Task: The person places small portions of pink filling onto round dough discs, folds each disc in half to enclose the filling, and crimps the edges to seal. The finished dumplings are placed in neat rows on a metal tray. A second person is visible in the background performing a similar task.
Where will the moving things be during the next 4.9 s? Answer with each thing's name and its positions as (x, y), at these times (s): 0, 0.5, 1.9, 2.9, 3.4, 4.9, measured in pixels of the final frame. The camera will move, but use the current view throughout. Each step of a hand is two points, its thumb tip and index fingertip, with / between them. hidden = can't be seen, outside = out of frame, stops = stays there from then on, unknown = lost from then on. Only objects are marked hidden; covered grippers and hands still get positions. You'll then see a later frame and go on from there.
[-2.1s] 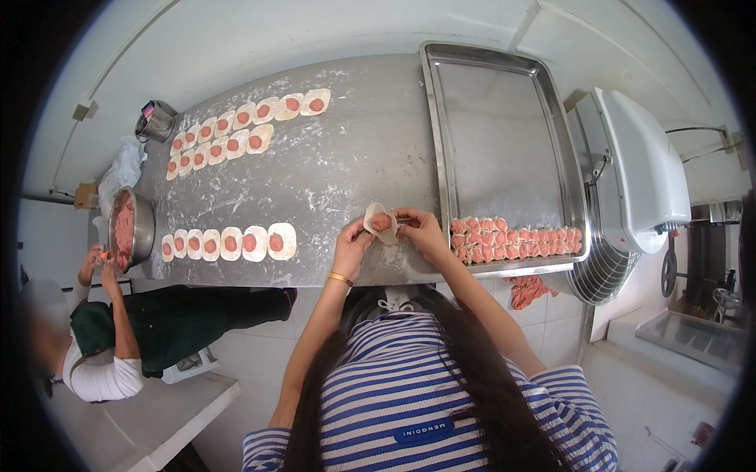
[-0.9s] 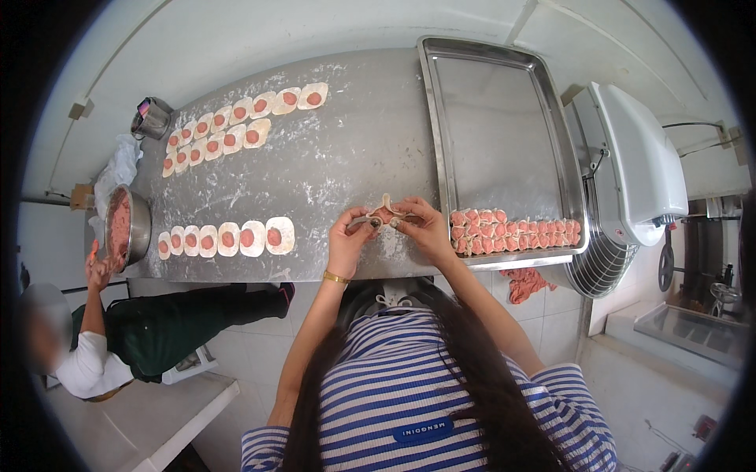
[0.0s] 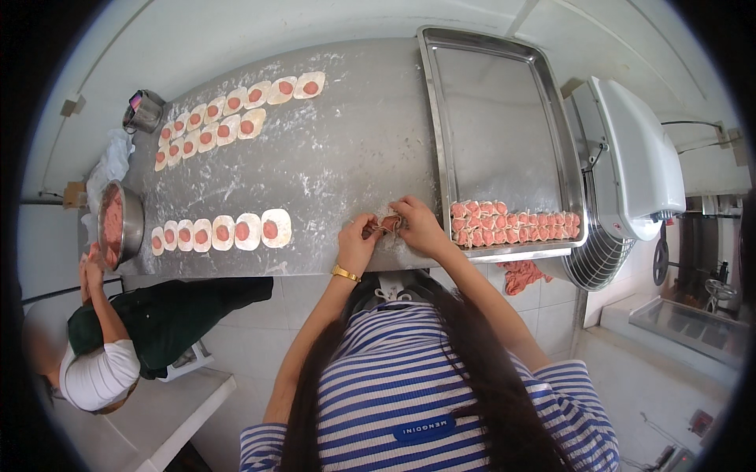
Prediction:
dough wrapper with pink filling: (389, 223) (388, 224) (384, 221) (387, 220) (522, 194) (497, 208)
dough wrapper with pink filling: (250, 125) (250, 125) (250, 125) (250, 125) (251, 123) (404, 225)
left hand: (379, 232)/(375, 224) (381, 230)/(376, 220) (387, 229)/(380, 220) (299, 180)/(296, 177) (248, 138)/(242, 143) (359, 220)/(365, 210)
right hand: (396, 222)/(392, 211) (397, 223)/(392, 212) (397, 226)/(389, 215) (396, 230)/(386, 219) (522, 200)/(518, 188) (499, 205)/(479, 193)

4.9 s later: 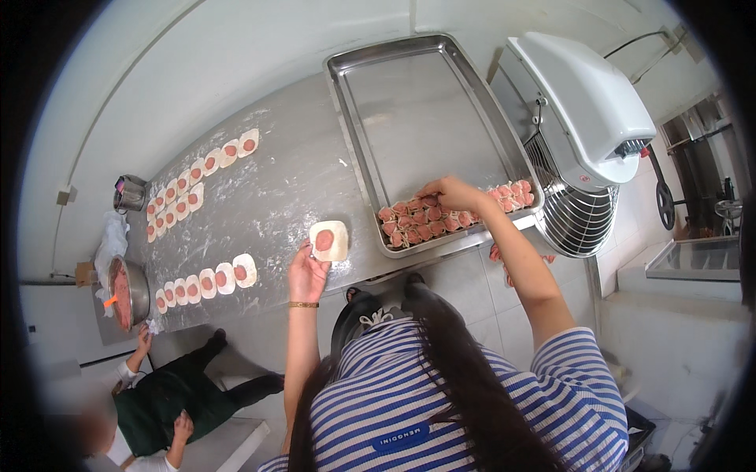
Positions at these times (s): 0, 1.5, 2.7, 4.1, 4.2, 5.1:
dough wrapper with pink filling: (430, 201) (446, 197) stops
dough wrapper with pink filling: (327, 241) (310, 246) (329, 252) (329, 259) (329, 258) (490, 190)
left hand: (306, 247)/(311, 237) (315, 252)/(312, 249) (340, 260)/(329, 249) (338, 264)/(333, 257) (338, 264)/(333, 257) (250, 155)/(244, 163)
right hand: (441, 198)/(418, 192) (333, 243)/(331, 236) (348, 246)/(337, 240) (348, 259)/(334, 250) (347, 261)/(332, 251) (488, 206)/(489, 185)

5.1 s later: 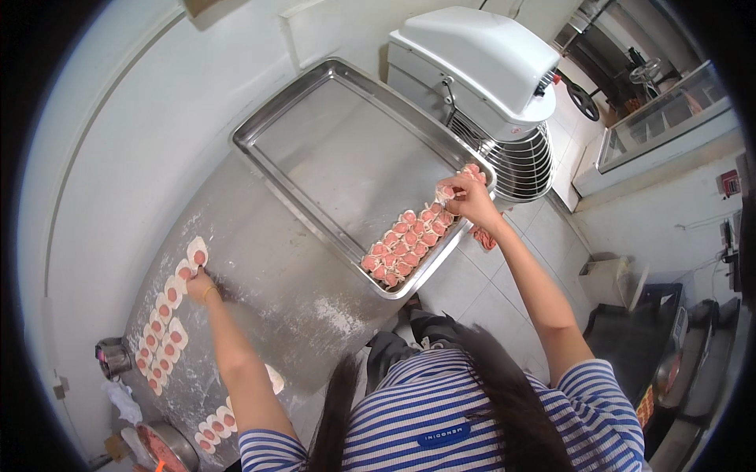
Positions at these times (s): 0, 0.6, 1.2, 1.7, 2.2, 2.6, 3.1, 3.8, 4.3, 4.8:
dough wrapper with pink filling: (445, 192) (416, 206) (418, 203) stops
dough wrapper with pink filling: (198, 254) (207, 295) (317, 309) (328, 335) (326, 339) (312, 342) (326, 341) (332, 340) stops
left hand: (201, 267)/(199, 277) (200, 307)/(201, 298) (299, 313)/(298, 299) (318, 330)/(319, 320) (326, 327)/(322, 324) (318, 330)/(310, 323) (338, 326)/(328, 323) (347, 319)/(336, 318) stops
right hand: (448, 205)/(439, 186) (420, 210)/(405, 209) (367, 223)/(359, 212) (336, 306)/(330, 301) (340, 310)/(333, 305) (337, 310)/(329, 302) (348, 311)/(335, 301) (351, 307)/(338, 308) stops

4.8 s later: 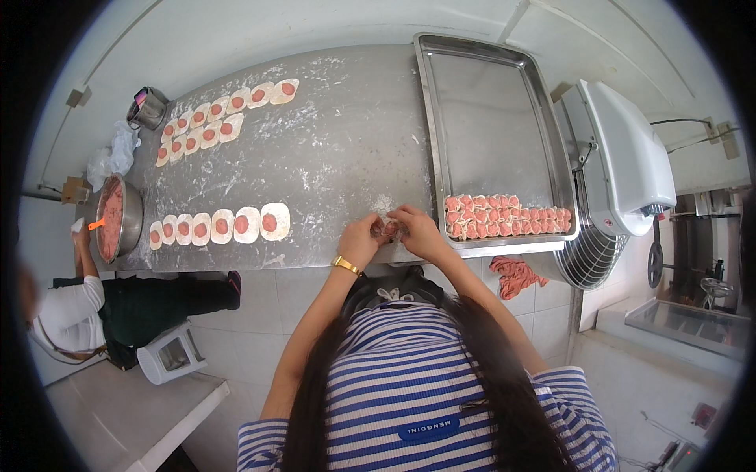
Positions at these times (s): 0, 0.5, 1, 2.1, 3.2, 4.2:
dough wrapper with pink filling: (389, 227) (389, 224) (389, 227) (520, 191) (518, 200) (525, 202)
dough wrapper with pink filling: (230, 127) (230, 127) (230, 127) (260, 155) (371, 188) (380, 213)
left hand: (387, 234)/(378, 225) (387, 233)/(381, 226) (248, 168)/(247, 169) (247, 163)/(252, 151) (344, 200)/(347, 178) (371, 220)/(371, 207)
right hand: (399, 230)/(391, 219) (401, 229)/(391, 217) (398, 236)/(387, 224) (519, 199)/(513, 190) (521, 204)/(505, 190) (392, 218)/(387, 206)

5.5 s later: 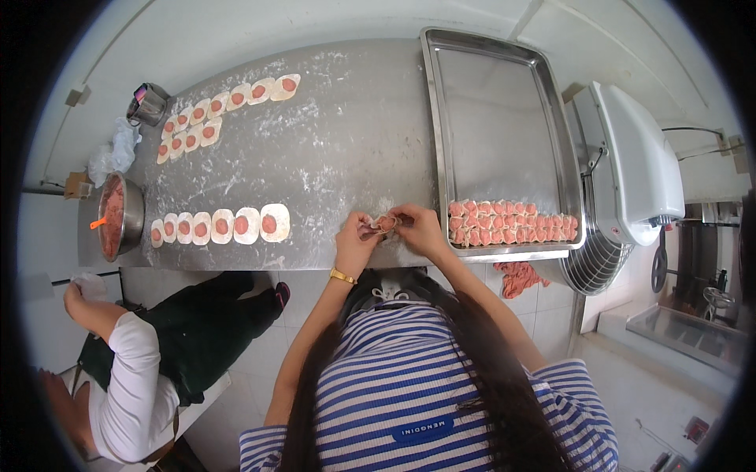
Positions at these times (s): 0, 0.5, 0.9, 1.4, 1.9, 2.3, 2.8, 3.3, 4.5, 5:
dough wrapper with pink filling: (385, 224) (394, 228) (394, 228) (395, 227) (394, 227) (395, 229) (397, 226) (409, 225) (542, 211) (538, 208)
dough wrapper with pink filling: (286, 86) (286, 86) (286, 86) (286, 86) (286, 86) (286, 86) (286, 86) (284, 88) (366, 191) (406, 198)
left hand: (380, 233)/(370, 223) (388, 237)/(385, 223) (390, 234)/(382, 225) (390, 236)/(385, 225) (391, 235)/(388, 224) (393, 236)/(390, 226) (369, 215)/(366, 209) (280, 99)/(272, 100) (325, 202)/(335, 191) (368, 203)/(375, 195)
right hand: (395, 227)/(392, 213) (405, 227)/(400, 217) (409, 225)/(402, 214) (402, 228)/(397, 221) (399, 229)/(392, 218) (407, 230)/(396, 219) (405, 234)/(395, 219) (408, 243)/(405, 225) (541, 212)/(526, 202) (544, 210)/(530, 199)

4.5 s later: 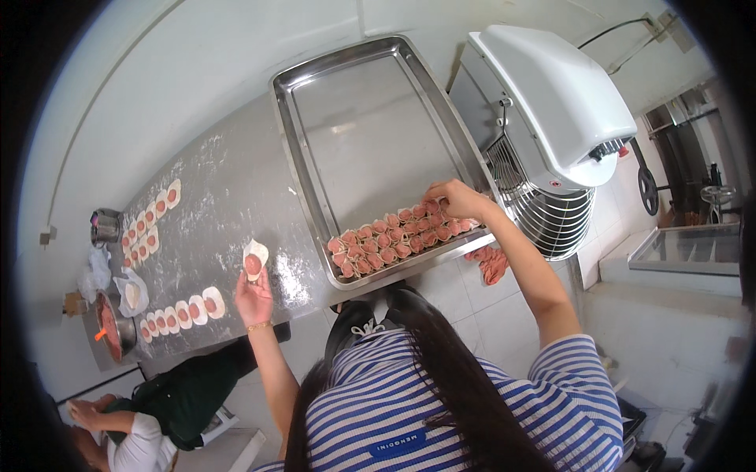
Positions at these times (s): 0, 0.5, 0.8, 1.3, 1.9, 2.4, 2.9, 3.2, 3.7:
dough wrapper with pink filling: (254, 260) (278, 257) (278, 258) (281, 287) (269, 281) (258, 280) (273, 288) (279, 285) (280, 285)
left hand: (240, 274)/(247, 261) (267, 266)/(273, 254) (275, 258)/(283, 245) (281, 281)/(291, 278) (282, 280)/(279, 271) (272, 282)/(268, 273) (296, 286)/(287, 283) (303, 283)/(291, 277) (304, 281)/(295, 273)
right hand: (448, 204)/(427, 200) (449, 201)/(431, 195) (343, 211)/(335, 208) (303, 263)/(304, 260) (300, 271)/(296, 263) (297, 270)/(293, 259) (304, 277)/(297, 267) (310, 273)/(299, 266) (308, 271)/(299, 267)

